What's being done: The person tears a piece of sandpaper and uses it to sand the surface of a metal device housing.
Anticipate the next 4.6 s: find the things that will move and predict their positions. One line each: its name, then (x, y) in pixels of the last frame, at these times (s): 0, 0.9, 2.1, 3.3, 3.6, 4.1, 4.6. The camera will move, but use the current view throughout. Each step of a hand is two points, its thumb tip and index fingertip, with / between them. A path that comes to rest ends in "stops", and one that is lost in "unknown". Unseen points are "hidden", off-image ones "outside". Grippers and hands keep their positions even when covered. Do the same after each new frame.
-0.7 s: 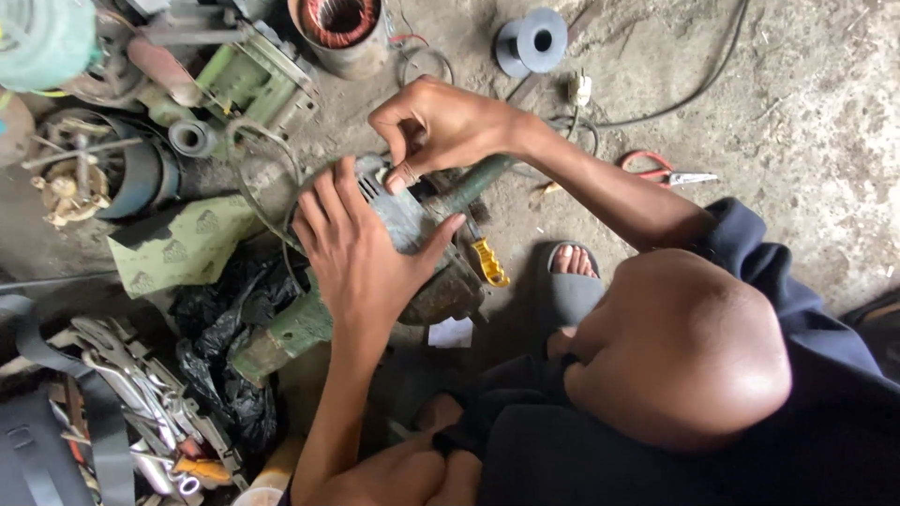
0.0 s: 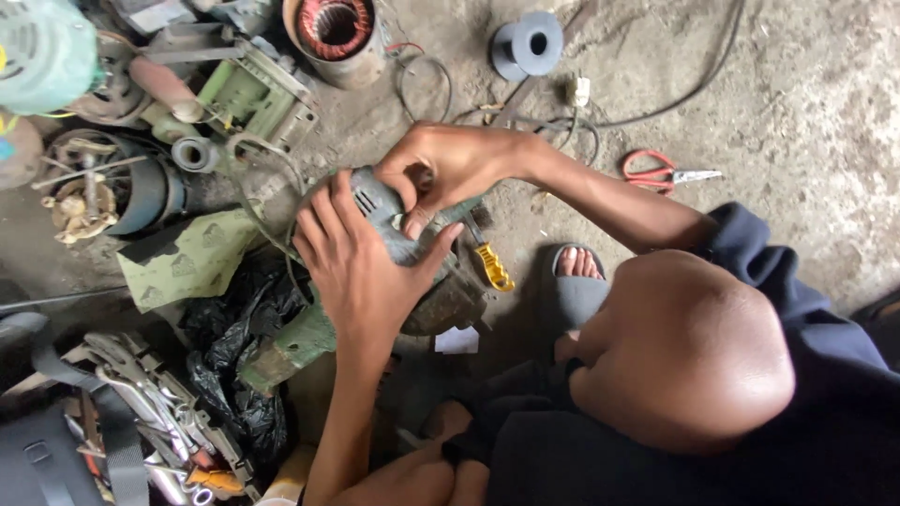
small piece of sandpaper: (399, 222) (392, 217) (381, 186) (384, 185) (376, 178) (389, 212) (384, 132)
left hand: (459, 221)/(343, 175) (466, 232)/(345, 184) (467, 233)/(350, 175) (464, 229)/(353, 172) (462, 231)/(352, 174) (453, 230)/(344, 174) (394, 183)/(347, 182)
right hand: (407, 226)/(420, 197) (405, 226)/(407, 199) (386, 199)/(403, 169) (385, 196)/(401, 166) (386, 201)/(403, 170) (396, 225)/(408, 199) (385, 146)/(404, 124)

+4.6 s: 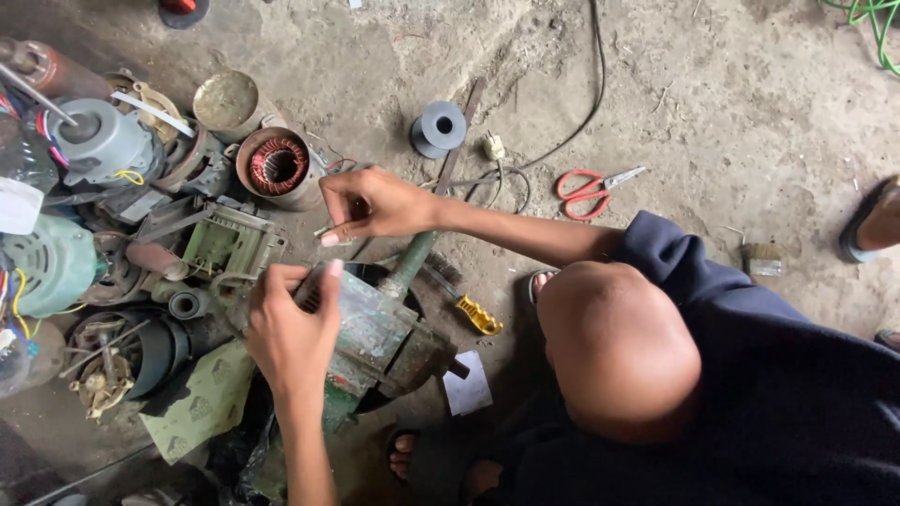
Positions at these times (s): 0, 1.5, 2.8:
small piece of sandpaper: (323, 232) (308, 291) (307, 284)
left hand: (340, 268)/(307, 280) (382, 294)/(312, 305) (378, 300)/(307, 301)
right hand: (327, 242)/(339, 220) (320, 297)/(326, 281) (310, 290)/(316, 270)

